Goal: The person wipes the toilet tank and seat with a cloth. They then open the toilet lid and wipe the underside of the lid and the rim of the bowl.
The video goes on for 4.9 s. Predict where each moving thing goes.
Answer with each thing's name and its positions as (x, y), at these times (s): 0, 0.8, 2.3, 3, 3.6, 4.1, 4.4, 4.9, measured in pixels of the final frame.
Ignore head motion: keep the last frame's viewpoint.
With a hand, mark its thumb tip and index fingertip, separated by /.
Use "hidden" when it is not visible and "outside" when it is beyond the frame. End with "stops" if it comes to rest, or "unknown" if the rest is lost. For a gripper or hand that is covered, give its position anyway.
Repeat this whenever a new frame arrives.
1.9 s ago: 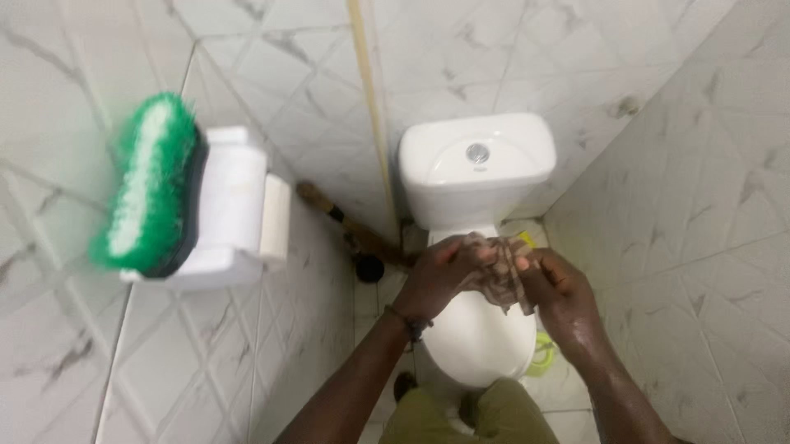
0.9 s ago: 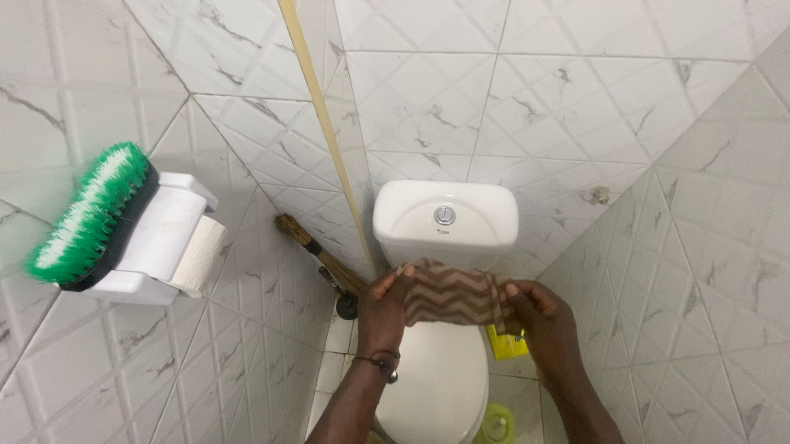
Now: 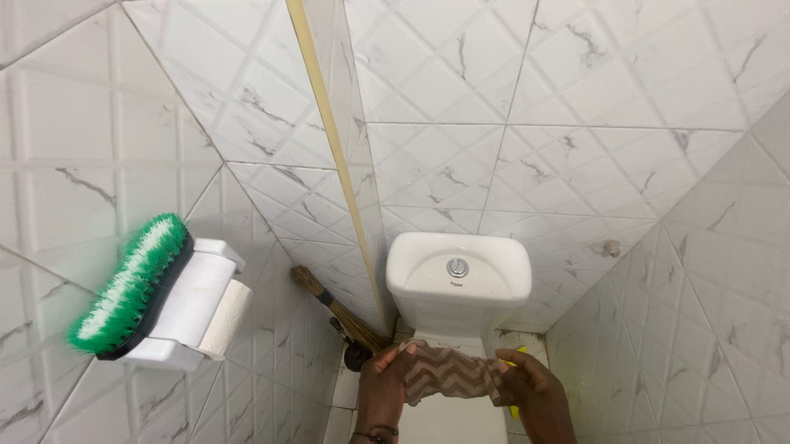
brown zigzag-patterned cloth: (452, 374) (456, 382) (449, 383) (452, 387) (447, 387) (448, 384) (471, 372) (490, 377)
left hand: (410, 345)/(423, 350) (428, 356)/(440, 361) (421, 358)/(433, 361) (421, 363)/(433, 367) (420, 362)/(430, 363) (427, 350)/(438, 356) (450, 335)/(455, 348) (427, 333)/(425, 342)
right hand: (501, 362)/(498, 359) (499, 373)/(492, 368) (493, 370)/(485, 367) (493, 369)/(484, 370) (490, 372)/(484, 370) (473, 416)/(478, 407) (497, 378)/(495, 387) (496, 360)/(494, 367)

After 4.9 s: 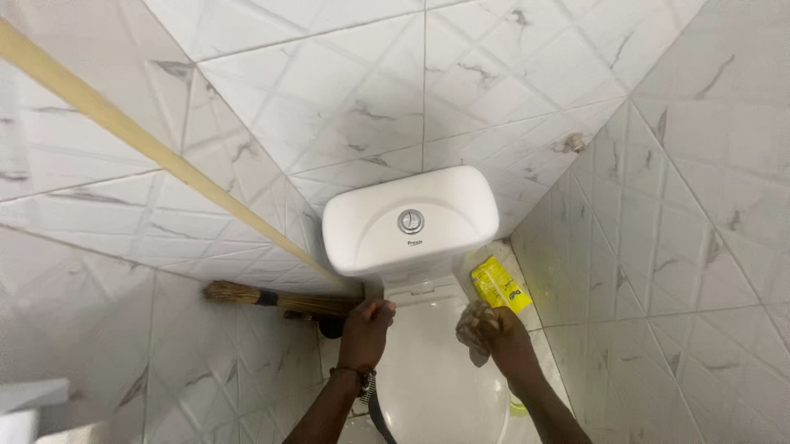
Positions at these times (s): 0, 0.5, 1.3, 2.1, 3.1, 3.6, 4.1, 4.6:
brown zigzag-patterned cloth: (474, 332) (439, 312) (416, 303) (399, 304) (431, 377) (441, 376) (442, 319) (454, 307)
left hand: (392, 306)/(393, 313) (415, 379)/(390, 343) (412, 378)/(395, 337) (402, 367)/(396, 336) (417, 376)/(410, 352) (412, 379)/(396, 355) (437, 378)/(409, 338) (434, 382)/(411, 342)
right hand: (478, 315)/(477, 320) (465, 317)/(474, 305) (400, 329)/(409, 295) (381, 317)/(385, 291) (418, 414)/(415, 388) (436, 395)/(429, 369) (428, 329)/(427, 304) (449, 309)/(459, 286)

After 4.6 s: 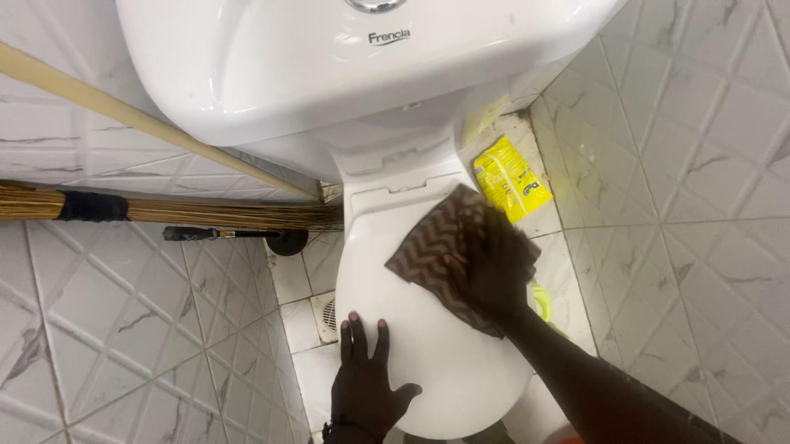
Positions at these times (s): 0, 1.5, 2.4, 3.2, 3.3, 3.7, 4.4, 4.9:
brown zigzag-patterned cloth: (457, 257) (501, 339) hidden (459, 350) (459, 368) (489, 246) (511, 215) (397, 200)
left hand: (420, 390)/(378, 317) (402, 375)/(381, 325) (403, 374)/(383, 324) (399, 378)/(382, 326) (397, 377)/(380, 326) (391, 370)/(379, 327) (389, 381)/(380, 338) (384, 392)/(391, 342)
right hand: (447, 258)/(467, 216) (510, 342)/(534, 326) (506, 370)/(512, 336) (435, 347)/(446, 301) (445, 366)/(452, 319) (468, 224)/(509, 197) (485, 218)/(492, 215) (375, 223)/(378, 208)

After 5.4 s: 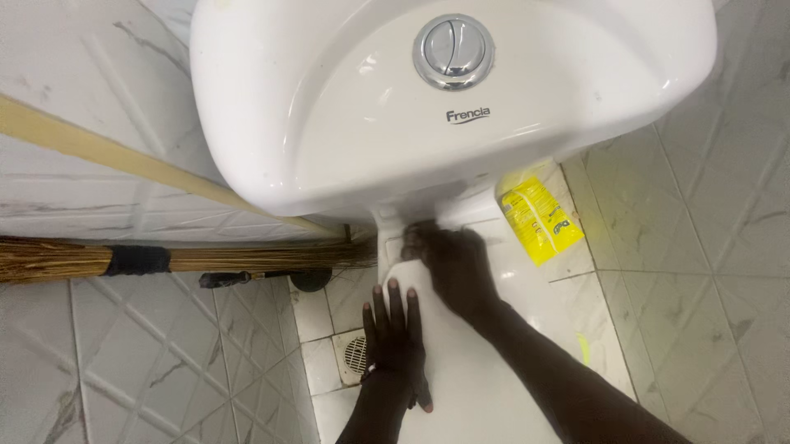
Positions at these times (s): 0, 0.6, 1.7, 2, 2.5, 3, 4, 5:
brown zigzag-patterned cloth: (432, 242) (476, 220) (464, 221) (451, 223) (443, 216) (445, 224) (433, 223) (424, 223)
left hand: (423, 401)/(406, 287) (430, 403)/(410, 292) (436, 403)/(414, 292) (435, 405)/(413, 291) (436, 376)/(415, 272) (439, 377)/(420, 272) (438, 375)/(414, 269) (433, 385)/(414, 273)
right hand: (423, 243)/(410, 238) (505, 214)/(490, 211) (439, 238)/(438, 230) (433, 239)/(425, 240) (431, 234)/(421, 222) (426, 247)/(418, 237) (428, 249)/(410, 238) (410, 246)/(392, 232)

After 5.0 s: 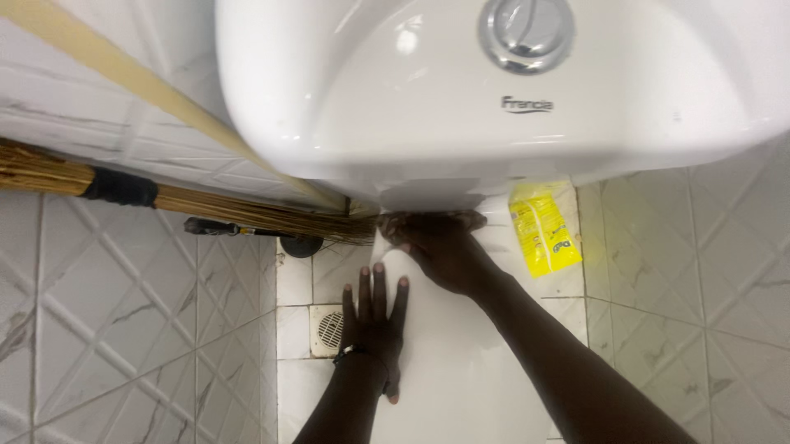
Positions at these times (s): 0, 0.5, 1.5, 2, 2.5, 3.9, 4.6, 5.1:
brown zigzag-patterned cloth: (426, 226) (451, 224) (432, 229) (482, 236) (436, 221) (354, 235) (432, 221) (441, 225)
left hand: (391, 397)/(401, 275) (395, 395)/(403, 275) (394, 402)/(397, 284) (388, 400)/(400, 279) (390, 398)/(396, 277) (377, 389)/(396, 277) (384, 388)/(399, 268) (389, 391)/(401, 271)
right hand: (405, 245)/(389, 226) (428, 240)/(417, 230) (387, 262)/(381, 239) (445, 242)/(451, 242) (427, 233)/(391, 223) (348, 271)/(346, 263) (451, 232)/(454, 223) (458, 239)/(455, 231)

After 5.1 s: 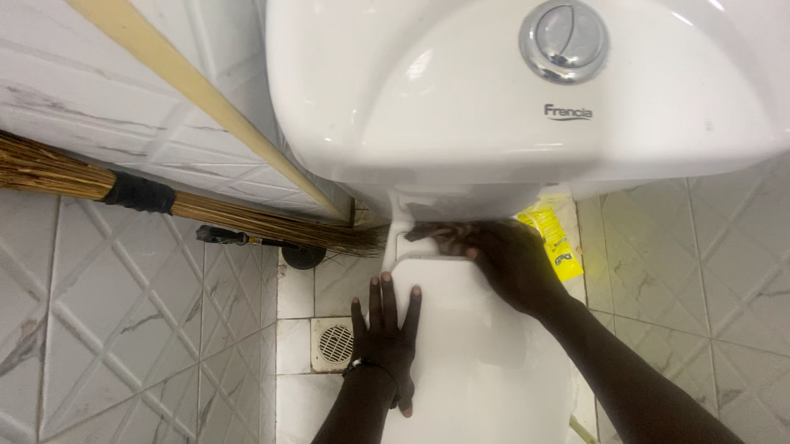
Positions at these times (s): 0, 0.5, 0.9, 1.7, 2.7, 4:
brown zigzag-patterned cloth: (453, 237) (499, 227) (512, 234) (529, 243) (562, 337) (517, 254)
right hand: (471, 251)/(467, 243) (511, 231)/(516, 235) (520, 245)/(520, 245) (536, 255)/(531, 257) (567, 350)/(555, 345) (511, 253)/(514, 251)

